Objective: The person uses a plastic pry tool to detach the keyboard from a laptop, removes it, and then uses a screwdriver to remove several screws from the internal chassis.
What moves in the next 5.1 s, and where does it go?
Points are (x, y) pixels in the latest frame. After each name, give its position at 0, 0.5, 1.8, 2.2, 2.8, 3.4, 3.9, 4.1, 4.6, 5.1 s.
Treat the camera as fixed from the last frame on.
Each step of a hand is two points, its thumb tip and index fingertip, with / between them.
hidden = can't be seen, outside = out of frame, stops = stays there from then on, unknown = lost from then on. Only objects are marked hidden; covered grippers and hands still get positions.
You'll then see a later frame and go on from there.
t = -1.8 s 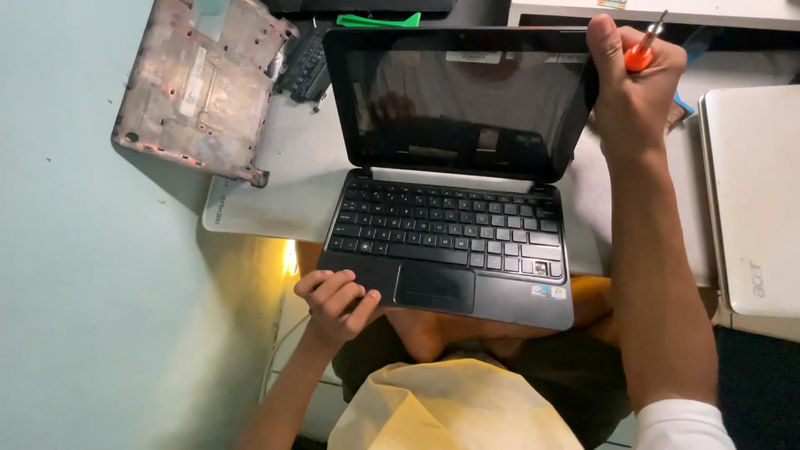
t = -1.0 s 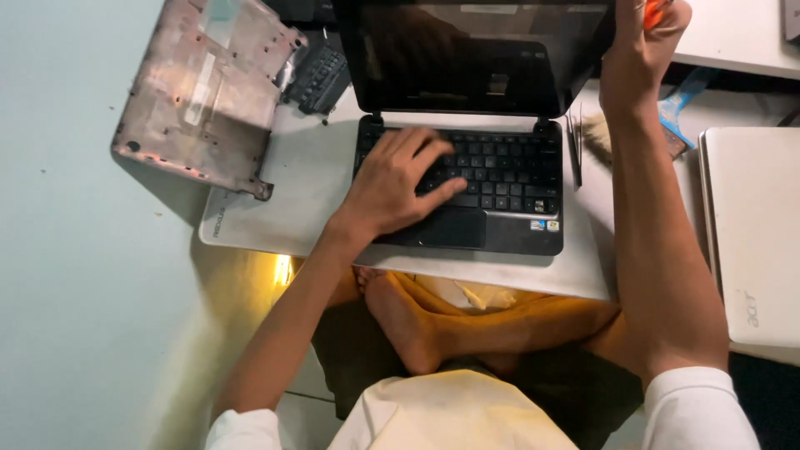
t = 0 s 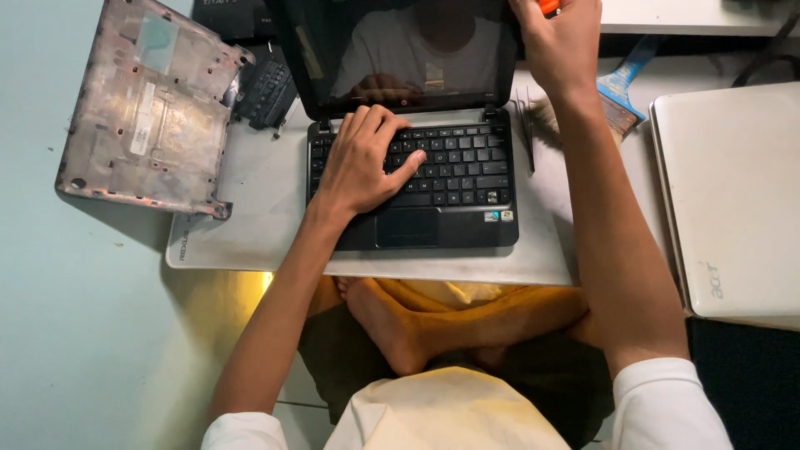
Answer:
orange and black screwdriver: (548, 6) (553, 8) hidden (551, 112) (503, 144) stops
green plastic pry tool: (309, 57) (309, 57) (309, 57) (309, 57) (309, 57) (309, 57) (247, 22) (190, 29) (443, 69) (455, 91)
left hand: (419, 153)/(406, 128) (484, 162)/(466, 126) (337, 59)/(330, 52) (241, 46)/(268, 53) (215, 40)/(215, 37) (320, 65)/(313, 63) (243, 28)/(247, 28) (201, 30)/(213, 19) (406, 105)/(408, 93) (400, 134)/(415, 130)
right hand: outside/(528, 15) outside/(519, 22) (521, 8)/(535, 41) (584, 96)/(598, 119) (534, 44)/(538, 33) (543, 22)/(547, 18) (550, 12)/(554, 8) outside (431, 89)/(432, 79) (446, 104)/(445, 89)

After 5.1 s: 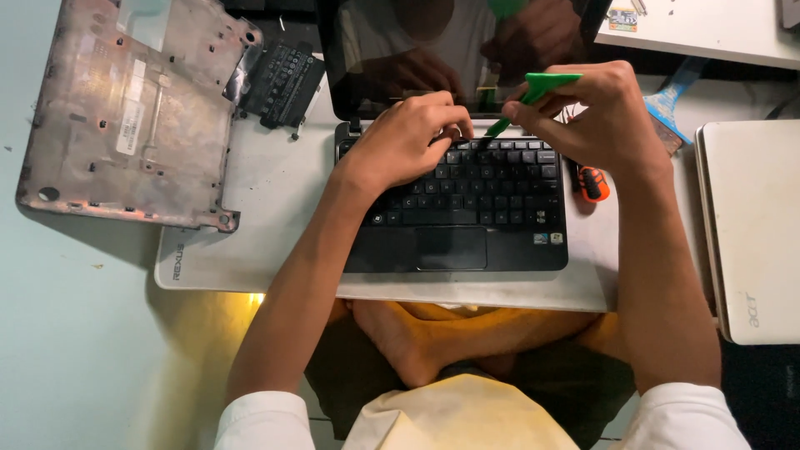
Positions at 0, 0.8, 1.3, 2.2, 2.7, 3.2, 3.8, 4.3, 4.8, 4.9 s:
green plastic pry tool: (525, 100) (499, 104) (501, 91) (520, 73) (526, 71) (566, 84) (564, 82) (566, 107) (571, 135) (568, 108)
left hand: (443, 138)/(463, 136) (450, 133)/(456, 132) (449, 134)/(455, 134) (469, 154)/(459, 142) (483, 161)/(474, 133) (484, 159)/(473, 134) (485, 158)/(476, 134) (479, 149)/(482, 130) (470, 131)/(464, 137) (470, 133)/(463, 137)
right hand: (510, 113)/(514, 97) (497, 118)/(505, 105) (495, 114)/(505, 106) (488, 96)/(507, 125) (489, 89)/(508, 113) (539, 112)/(542, 107) (532, 115)/(544, 120) (542, 135)/(549, 122) (541, 144)/(541, 130) (535, 136)/(537, 127)

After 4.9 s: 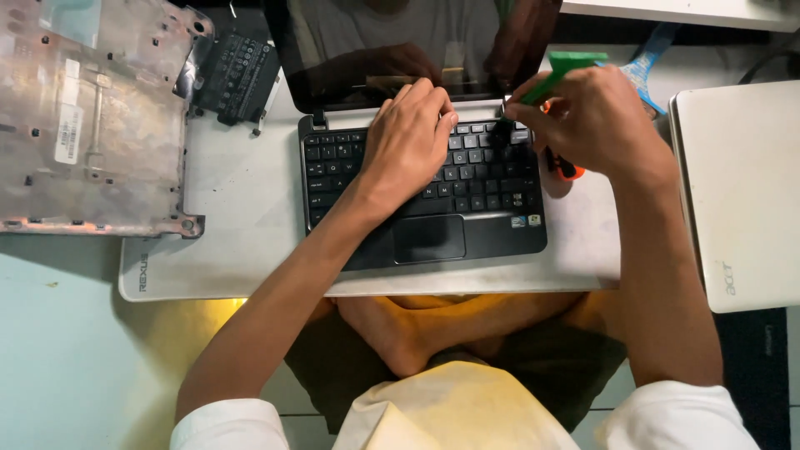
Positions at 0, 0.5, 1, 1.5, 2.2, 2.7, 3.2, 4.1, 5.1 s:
green plastic pry tool: (550, 81) (487, 67) (513, 52) (472, 82) (492, 100) (487, 80) (465, 60) (409, 66) (298, 67)
left hand: (451, 116)/(444, 120) (450, 109)/(448, 110) (477, 145)/(479, 125) (375, 67)/(376, 81) (276, 27)/outside (274, 29)/outside (279, 25)/outside (266, 32)/outside (215, 33)/outside
right hand: (516, 113)/(517, 104) (496, 114)/(512, 105) (500, 89)/(525, 111) (439, 125)/(443, 109) (459, 123)/(464, 110) (462, 120)/(467, 110) (454, 112)/(469, 106) (397, 121)/(412, 120) (308, 112)/(347, 125)

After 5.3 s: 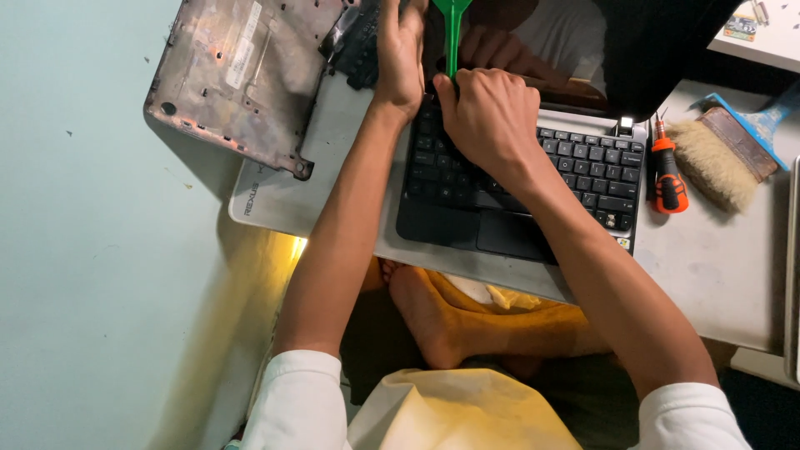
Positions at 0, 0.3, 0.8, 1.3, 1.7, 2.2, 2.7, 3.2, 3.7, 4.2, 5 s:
orange and black screwdriver: (666, 171) (666, 171) (666, 171) (666, 171) (666, 171) (666, 171) (666, 171) (666, 171) (666, 171) (666, 171) (692, 143)
green plastic pry tool: (451, 37) (463, 36) (447, 40) (467, 24) (577, 40) (745, 63) outside outside outside (778, 217) (724, 119)
black keyboard with silver back: (522, 169) (522, 169) (522, 169) (528, 154) (576, 125) (749, 131) (634, 170) (599, 250) outside outside outside
left hand: outside outside outside outside outside (603, 145)/(607, 93) (580, 167)/(575, 143) (583, 138)/(588, 138) (571, 118)/(578, 123) (535, 46)/(545, 60) (495, 9)/(515, 42)
right hand: (444, 76)/(474, 102) (449, 75)/(477, 105) (446, 85)/(475, 104) (457, 66)/(479, 81) (587, 15)/(560, 42) outside outside (785, 333)/(787, 348) outside outside (680, 144)/(702, 135)

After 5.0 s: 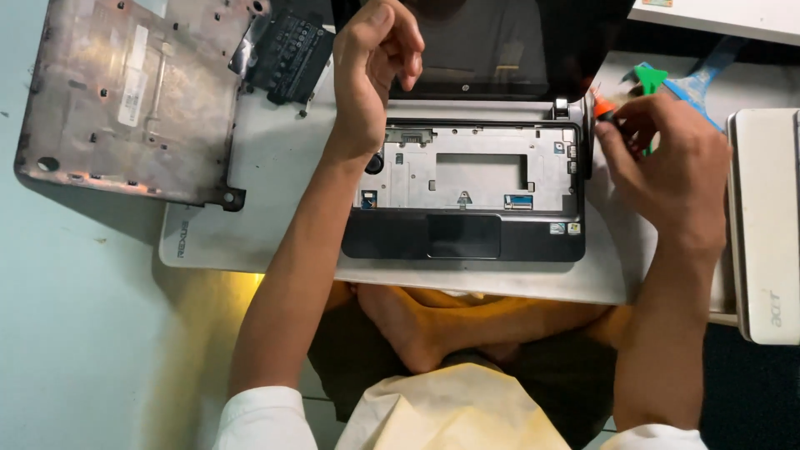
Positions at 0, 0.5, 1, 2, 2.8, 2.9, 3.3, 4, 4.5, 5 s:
black HP netbook: (465, 120) (465, 120) (465, 120) (465, 120) (470, 104) (471, 105) (464, 104) (450, 92) (453, 97) (456, 108)
orange and black screwdriver: (619, 125) (685, 98) (668, 104) (440, 87) (373, 89) (385, 107) (381, 99) (383, 97) (364, 94) (370, 107)
green plastic pry tool: (648, 94) (604, 108) stops
left hand: (383, 17)/(417, 49) (413, 38)/(431, 66) (236, 5)/(297, 18) (287, 9)/(334, 41) (267, 122)/(302, 127) (266, 126)/(301, 130) (270, 132)/(302, 133) (280, 16)/(317, 22) outside (296, 1)/(328, 7)
right hand: (608, 126)/(628, 116) (679, 88)/(692, 86) (663, 95)/(669, 104) (424, 64)/(443, 64) (370, 83)/(425, 83) (393, 88)/(432, 78) (393, 100)/(409, 94) (383, 103)/(380, 82) (376, 87)/(382, 94) (379, 94)/(394, 106)

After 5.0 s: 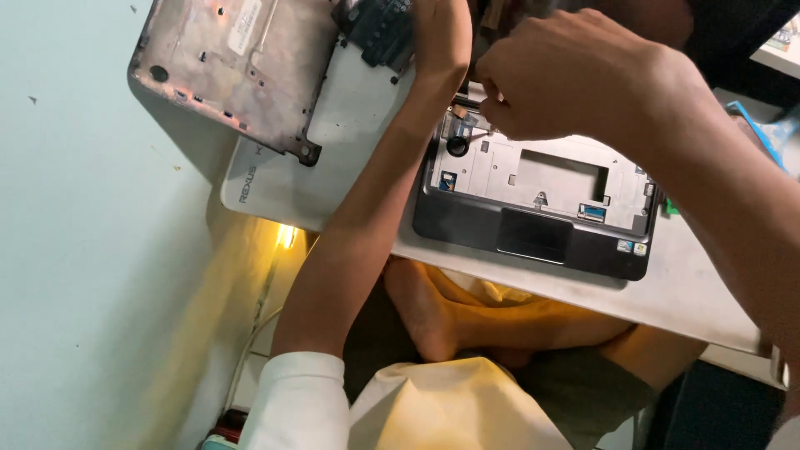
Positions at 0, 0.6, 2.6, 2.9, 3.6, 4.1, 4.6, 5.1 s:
orange and black screwdriver: (498, 106) (466, 108) (562, 107) (644, 85) (650, 71) (602, 121) (576, 133) (594, 125)
left hand: outside outside/(447, 20) unknown
right hand: (519, 96)/(525, 111) (496, 107)/(514, 136) (554, 116)/(549, 99) (630, 103)/(630, 85) outside outside outside/(790, 13) (768, 21)/(769, 11)

